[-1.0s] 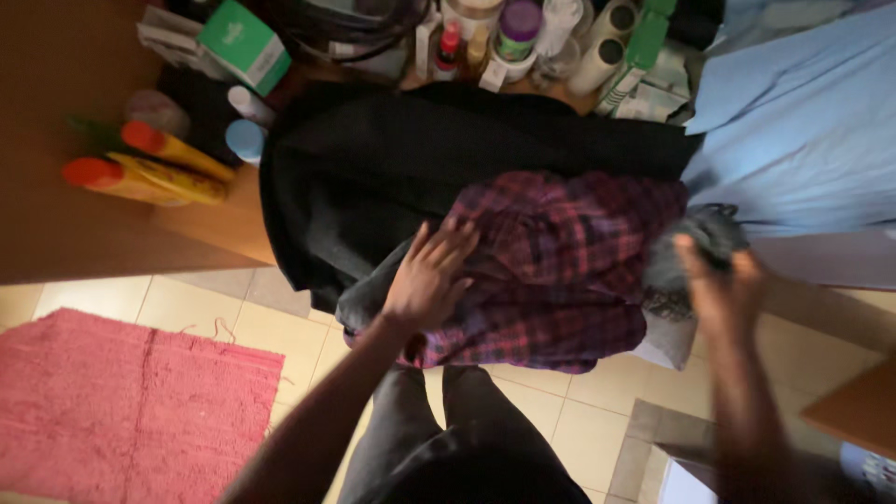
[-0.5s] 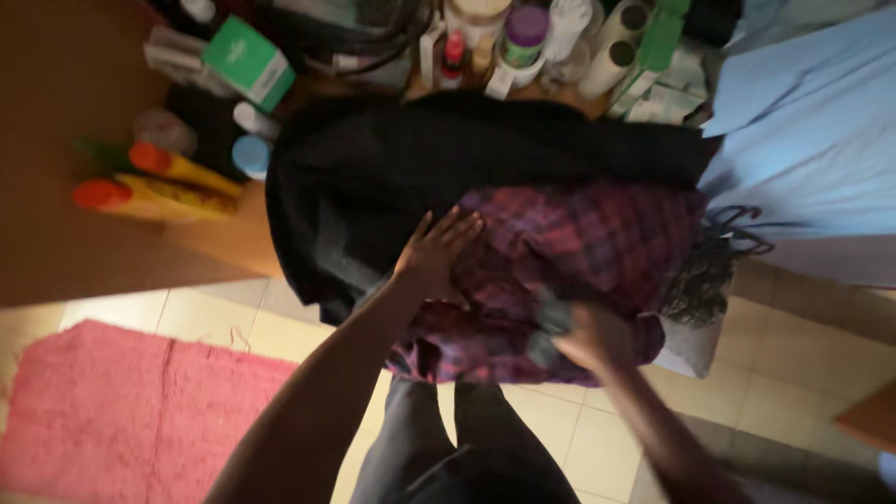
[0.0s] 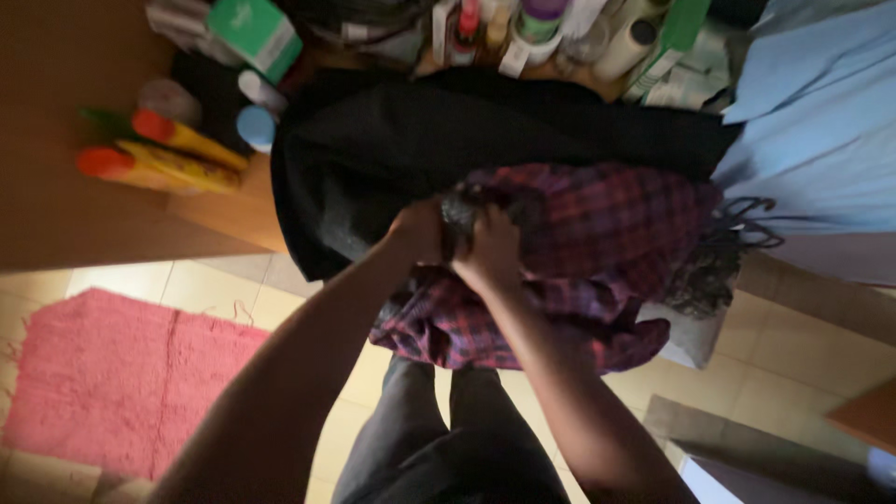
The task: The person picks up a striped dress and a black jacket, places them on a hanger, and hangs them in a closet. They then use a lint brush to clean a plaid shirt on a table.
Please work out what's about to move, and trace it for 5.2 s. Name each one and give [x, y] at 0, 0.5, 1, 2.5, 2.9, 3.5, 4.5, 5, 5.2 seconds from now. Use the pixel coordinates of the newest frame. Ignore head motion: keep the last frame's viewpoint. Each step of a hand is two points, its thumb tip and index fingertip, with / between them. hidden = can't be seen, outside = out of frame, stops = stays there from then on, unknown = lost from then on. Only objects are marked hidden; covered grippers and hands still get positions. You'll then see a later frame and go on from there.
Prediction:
crumpled dark grey cloth: [473, 214] [633, 273] [521, 277] [512, 266] [704, 336] [737, 305] [623, 255] [455, 248] [557, 252]
red and purple plaid shirt: [546, 262] [540, 268] [547, 254] [559, 272] [573, 272] [565, 282] [541, 293] [546, 287] [526, 284]
left hand: [447, 262]/[454, 222] [454, 282]/[482, 196] [449, 282]/[480, 198] [460, 283]/[488, 200] [529, 281]/[527, 230] [539, 297]/[556, 262] [475, 281]/[469, 227] [461, 266]/[467, 224] [466, 272]/[458, 222]
right hand: [463, 243]/[473, 214] [621, 281]/[627, 259] [521, 292]/[540, 288] [511, 274]/[525, 258] [719, 346]/[711, 331] [777, 303]/[771, 279] [611, 266]/[617, 253] [486, 251]/[494, 243] [572, 276]/[575, 248]

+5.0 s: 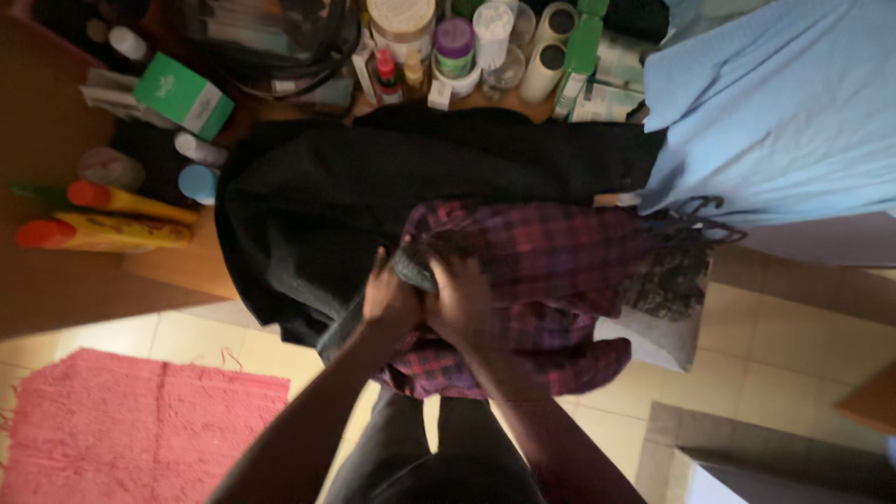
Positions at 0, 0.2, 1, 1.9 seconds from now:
crumpled dark grey cloth: [417, 266] [524, 255] [469, 264] [407, 277]
red and purple plaid shirt: [518, 291] [497, 291] [505, 294] [510, 295]
left hand: [432, 281]/[431, 239] [436, 286]/[422, 238] [414, 281]/[403, 272] [422, 320]/[414, 263]
right hand: [449, 265]/[455, 257] [542, 277]/[540, 249] [463, 278]/[481, 258] [439, 294]/[431, 272]

